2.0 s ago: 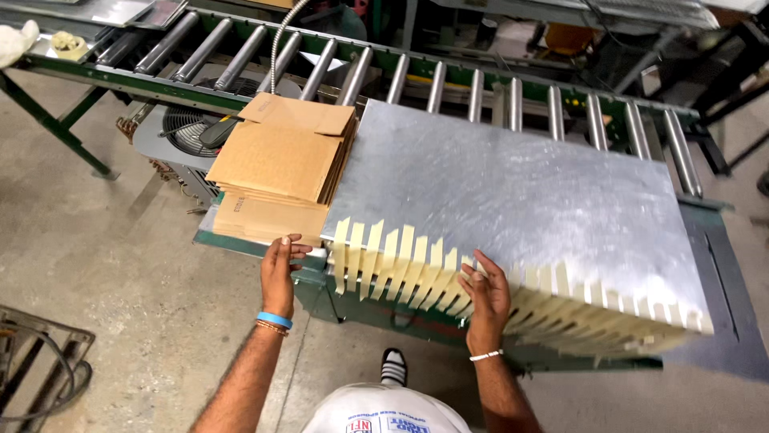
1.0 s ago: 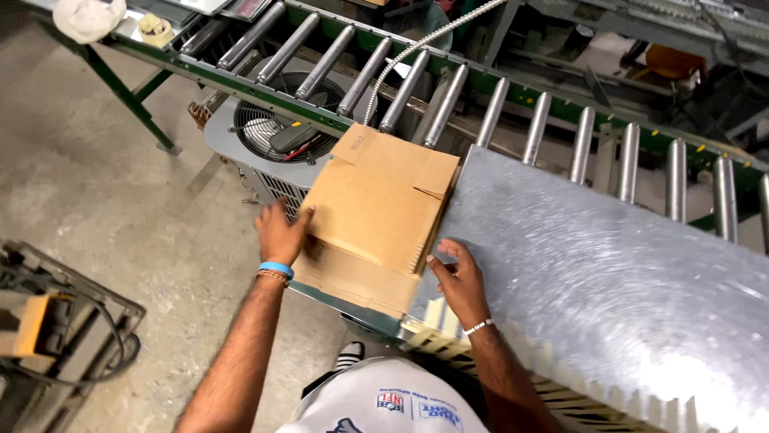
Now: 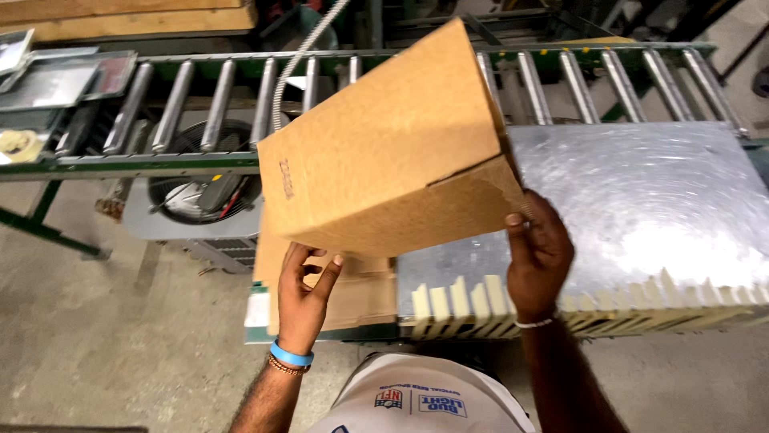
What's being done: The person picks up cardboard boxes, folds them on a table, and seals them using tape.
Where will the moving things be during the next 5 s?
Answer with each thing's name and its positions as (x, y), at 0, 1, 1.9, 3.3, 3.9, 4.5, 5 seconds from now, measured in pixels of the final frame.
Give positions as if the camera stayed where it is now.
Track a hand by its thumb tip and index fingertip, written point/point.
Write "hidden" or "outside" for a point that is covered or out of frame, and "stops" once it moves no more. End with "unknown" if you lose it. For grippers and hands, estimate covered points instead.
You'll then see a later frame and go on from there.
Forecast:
small brown cardboard box: (390, 150) (573, 170) (549, 169) (528, 176) (524, 173) stops
left hand: (339, 257)/(323, 246) (588, 135)/(496, 127) (564, 158)/(546, 164) (530, 151)/(524, 134) (545, 175)/(528, 135) (386, 272)/(398, 281) (405, 351)/(402, 347)
right hand: (517, 216)/(523, 193) (679, 184)/(667, 170) (648, 162)/(644, 126) (579, 159)/(582, 133) (577, 157)/(570, 126) (578, 164)/(555, 140) (573, 158)/(555, 137)

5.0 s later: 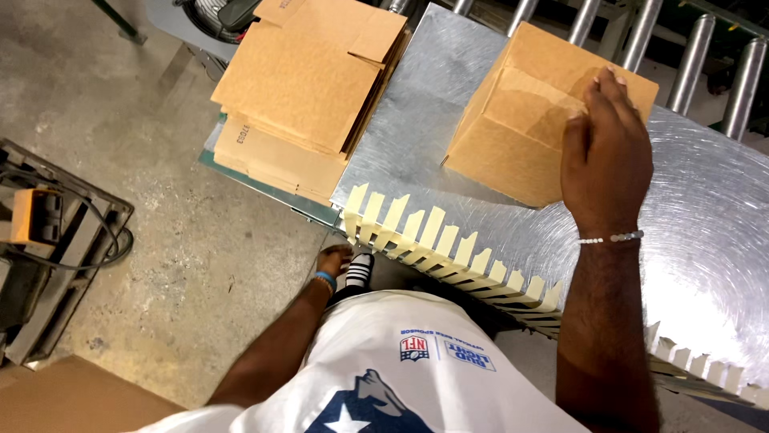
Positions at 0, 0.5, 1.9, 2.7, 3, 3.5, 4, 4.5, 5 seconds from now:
small brown cardboard box: (541, 118) (541, 123) (547, 121) (525, 138) (546, 123) (546, 122) (553, 118) (550, 122) (549, 123)
strip of masking tape: (352, 212) (350, 214) (371, 183) (754, 153) (647, 123) (616, 87) (574, 84) (576, 86) (581, 90)
left hand: (351, 250)/(351, 246) (344, 248)/(342, 246) (303, 175)/(289, 175) outside (729, 23)/outside outside (477, 50)/(463, 49) (482, 59)/(468, 59) (491, 76)/(477, 78)
right hand: (590, 120)/(587, 84) (566, 119)/(584, 88) (567, 118)/(591, 86) (571, 128)/(607, 79) (690, 79)/(604, 103) (598, 124)/(586, 111) (616, 111)/(635, 144) (632, 104)/(630, 103) (633, 102)/(629, 83)

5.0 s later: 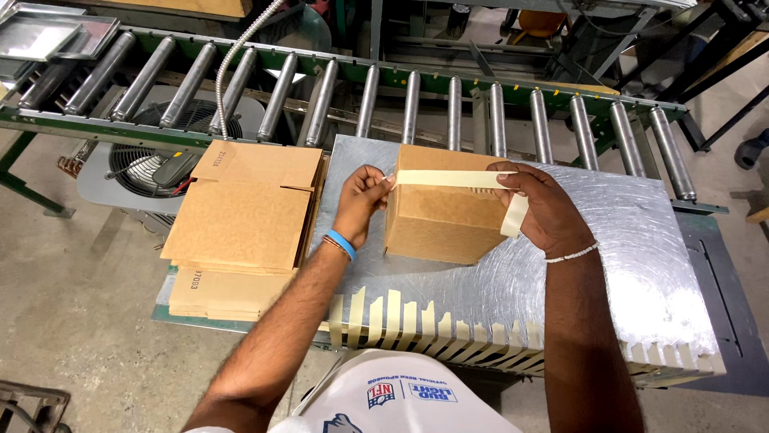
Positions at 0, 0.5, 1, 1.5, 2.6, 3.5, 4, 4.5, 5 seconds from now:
strip of masking tape: (457, 179) (454, 180) (461, 179) (464, 178) (456, 187) (441, 184) (459, 188) stops
left hand: (395, 179)/(385, 183) (403, 202)/(398, 175) (426, 196)/(417, 163) (418, 195)/(416, 163) (417, 196)/(414, 163) (511, 233)/(495, 186) (437, 209)/(414, 169) stops
right hand: (495, 177)/(487, 165) (495, 180)/(486, 167) (496, 176)/(489, 165) (512, 177)/(527, 191) (502, 192)/(514, 202) (496, 193)/(512, 205) (496, 191)/(512, 205) (501, 189)/(493, 200) (497, 205)/(477, 218)

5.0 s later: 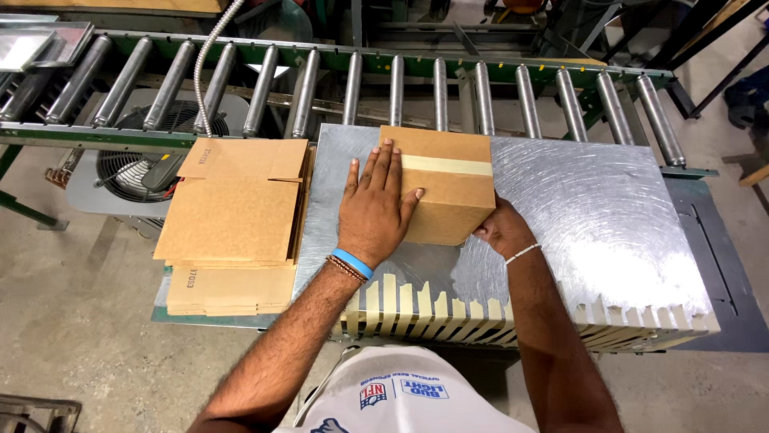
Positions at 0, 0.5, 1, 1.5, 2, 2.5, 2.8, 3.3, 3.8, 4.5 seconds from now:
small brown cardboard box: (437, 185) (438, 186) (436, 185) (433, 186) (433, 150) (416, 207) (414, 207) (410, 209) (405, 210) (404, 210)
right hand: (487, 183)/(468, 197) (473, 208)/(468, 211) (467, 220)/(463, 223) (516, 165)/(488, 178) (538, 197)/(513, 172) (482, 223)/(481, 220) (480, 235)/(478, 221) (467, 223)/(462, 168) (455, 215)/(441, 153) (441, 217)/(437, 163)

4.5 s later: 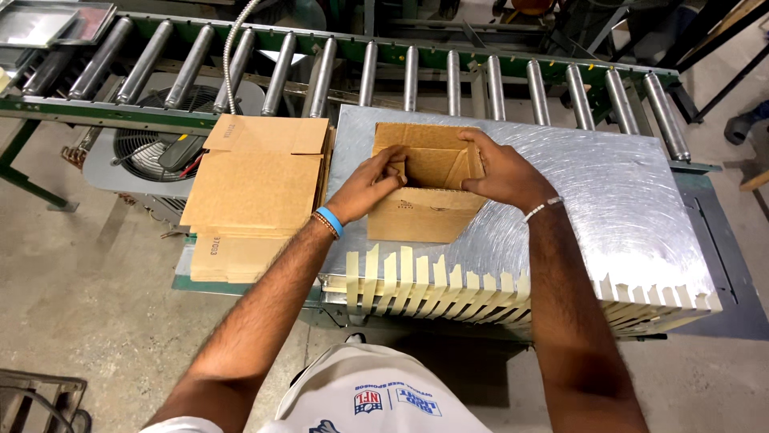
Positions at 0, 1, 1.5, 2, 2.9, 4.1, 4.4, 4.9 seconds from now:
left hand: (405, 179)/(406, 148) (403, 172)/(381, 127) (402, 189)/(399, 162) (383, 205)/(385, 185) (351, 314)/(351, 314) (351, 266)/(337, 246) (352, 264)/(348, 254) (348, 258)/(342, 254)
right hand: (463, 189)/(460, 139) (430, 193)/(455, 156) (434, 186)/(445, 169) (438, 189)/(420, 177) stops

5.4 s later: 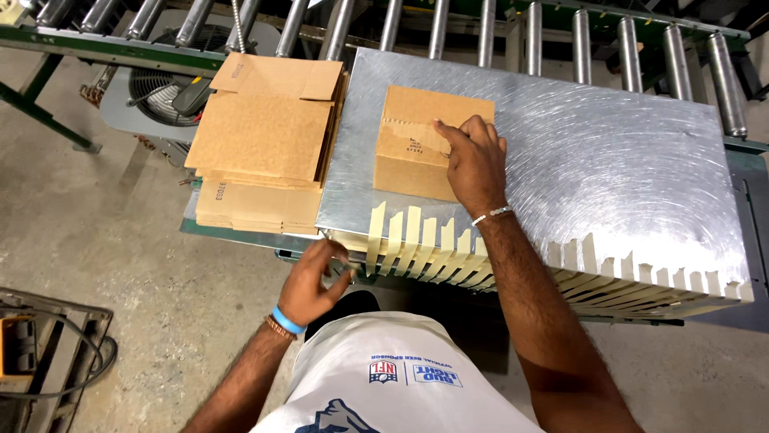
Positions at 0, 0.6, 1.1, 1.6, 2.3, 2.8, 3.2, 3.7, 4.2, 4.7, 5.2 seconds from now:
small brown cardboard box: (431, 142) (432, 142) (431, 143) (419, 164) (428, 146) (426, 141) (428, 144) stops
strip of masking tape: (345, 267) (348, 299) (332, 300) (448, 199) (447, 108) (428, 124) (430, 124) (436, 127) stops
left hand: (351, 271)/(344, 265) (336, 329)/(337, 337) (334, 280)/(326, 286) (435, 100)/(424, 85) (419, 32)/(405, 23) (375, 118)/(367, 112) (377, 118)/(370, 119) (386, 126)/(378, 129) (377, 119)/(370, 133) (403, 133)/(404, 105) (401, 138)/(402, 107)
right hand: (455, 148)/(437, 129) (465, 150)/(437, 124) (451, 147)/(436, 123) (435, 133)/(429, 128) (448, 131)/(439, 135) (455, 130)/(457, 140) (461, 124)/(462, 135) (463, 130)/(458, 133) (464, 132)/(456, 135) (462, 124)/(460, 134) (486, 131)/(507, 141)

